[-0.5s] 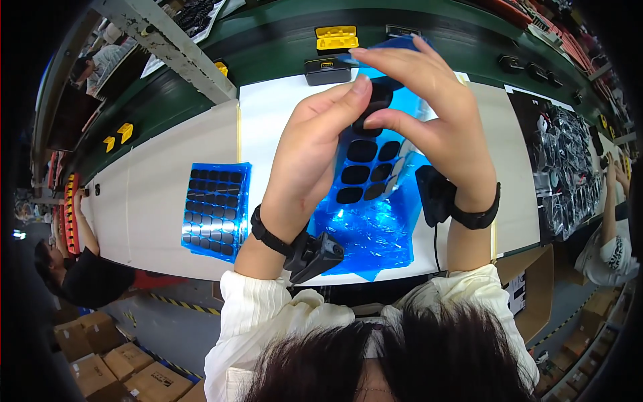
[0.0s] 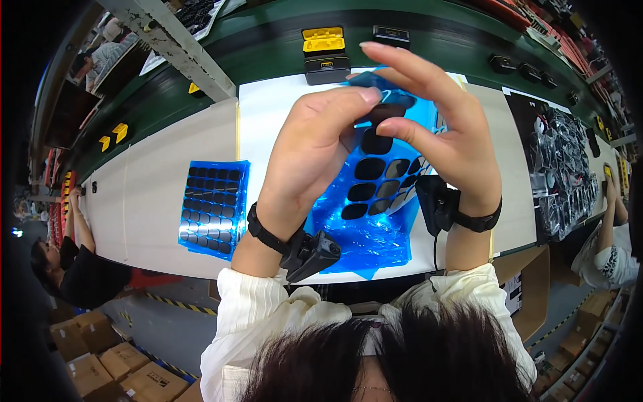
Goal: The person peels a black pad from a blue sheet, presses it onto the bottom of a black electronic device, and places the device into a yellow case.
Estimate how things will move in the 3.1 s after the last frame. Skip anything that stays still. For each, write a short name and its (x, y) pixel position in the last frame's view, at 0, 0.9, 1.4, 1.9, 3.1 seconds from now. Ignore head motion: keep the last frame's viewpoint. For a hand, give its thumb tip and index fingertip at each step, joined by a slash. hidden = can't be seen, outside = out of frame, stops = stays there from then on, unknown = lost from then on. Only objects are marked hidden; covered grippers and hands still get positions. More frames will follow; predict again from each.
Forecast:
blue sheet of black pads: (390, 151) (381, 132) (375, 115) (388, 105) (372, 107)
black pad: (387, 113) (376, 110) (409, 26) (401, 40) (411, 5)
black pad: (376, 142) (369, 142) (355, 109) (362, 117) (351, 10)
left hand: (365, 88)/(387, 92) (354, 95)/(373, 95) (343, 74)/(350, 79) (349, 84)/(358, 90) (333, 75)/(358, 76)
right hand: (382, 133)/(374, 56) (379, 129)/(373, 90) (380, 138)/(398, 42) (370, 133)/(408, 29) (351, 96)/outside

